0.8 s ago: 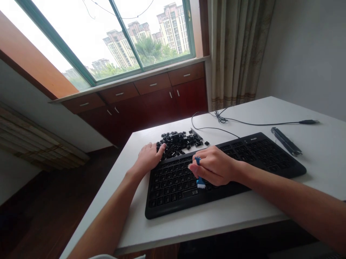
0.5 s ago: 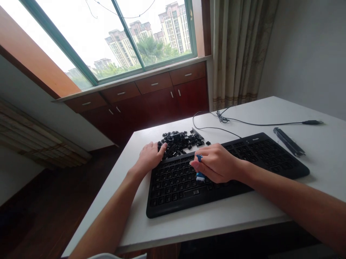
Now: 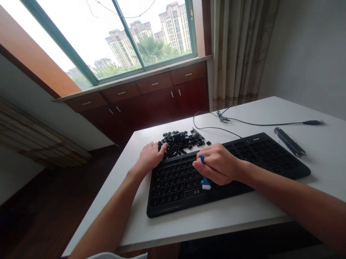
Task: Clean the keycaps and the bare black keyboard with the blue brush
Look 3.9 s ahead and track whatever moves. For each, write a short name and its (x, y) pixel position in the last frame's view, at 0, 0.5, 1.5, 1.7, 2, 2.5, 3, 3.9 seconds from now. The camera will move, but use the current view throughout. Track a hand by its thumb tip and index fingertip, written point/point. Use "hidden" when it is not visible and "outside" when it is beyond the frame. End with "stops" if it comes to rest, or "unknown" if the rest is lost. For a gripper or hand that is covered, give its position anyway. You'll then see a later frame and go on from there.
right hand: (195, 166)/(211, 173) (194, 165)/(202, 170) (196, 166)/(204, 174) (195, 165)/(204, 173) (195, 164)/(207, 172) (195, 169)/(207, 177) (195, 163)/(205, 171) (195, 166)/(209, 173)

